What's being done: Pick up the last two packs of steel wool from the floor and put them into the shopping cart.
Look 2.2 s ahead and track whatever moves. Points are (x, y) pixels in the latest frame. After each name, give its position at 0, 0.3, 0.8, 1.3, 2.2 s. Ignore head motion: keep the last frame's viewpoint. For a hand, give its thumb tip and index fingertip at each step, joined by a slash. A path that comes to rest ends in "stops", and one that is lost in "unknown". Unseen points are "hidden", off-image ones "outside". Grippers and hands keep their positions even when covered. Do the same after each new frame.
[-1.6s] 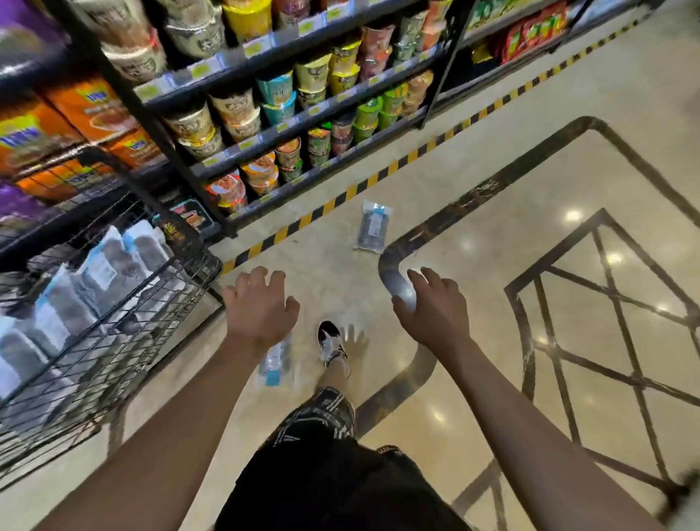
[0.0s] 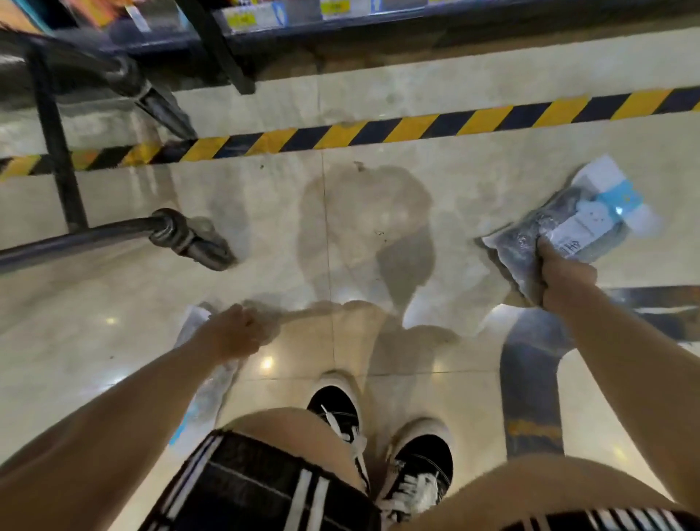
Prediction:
clear pack of steel wool with blue label: (203, 378) (245, 378) (46, 446) hidden hidden
clear pack of steel wool with blue label: (569, 230) (500, 289) hidden hidden hidden
left hand: (264, 344)/(249, 337) (231, 335)/(251, 318) unknown
right hand: (530, 230)/(551, 266) (479, 305)/(485, 314) unknown

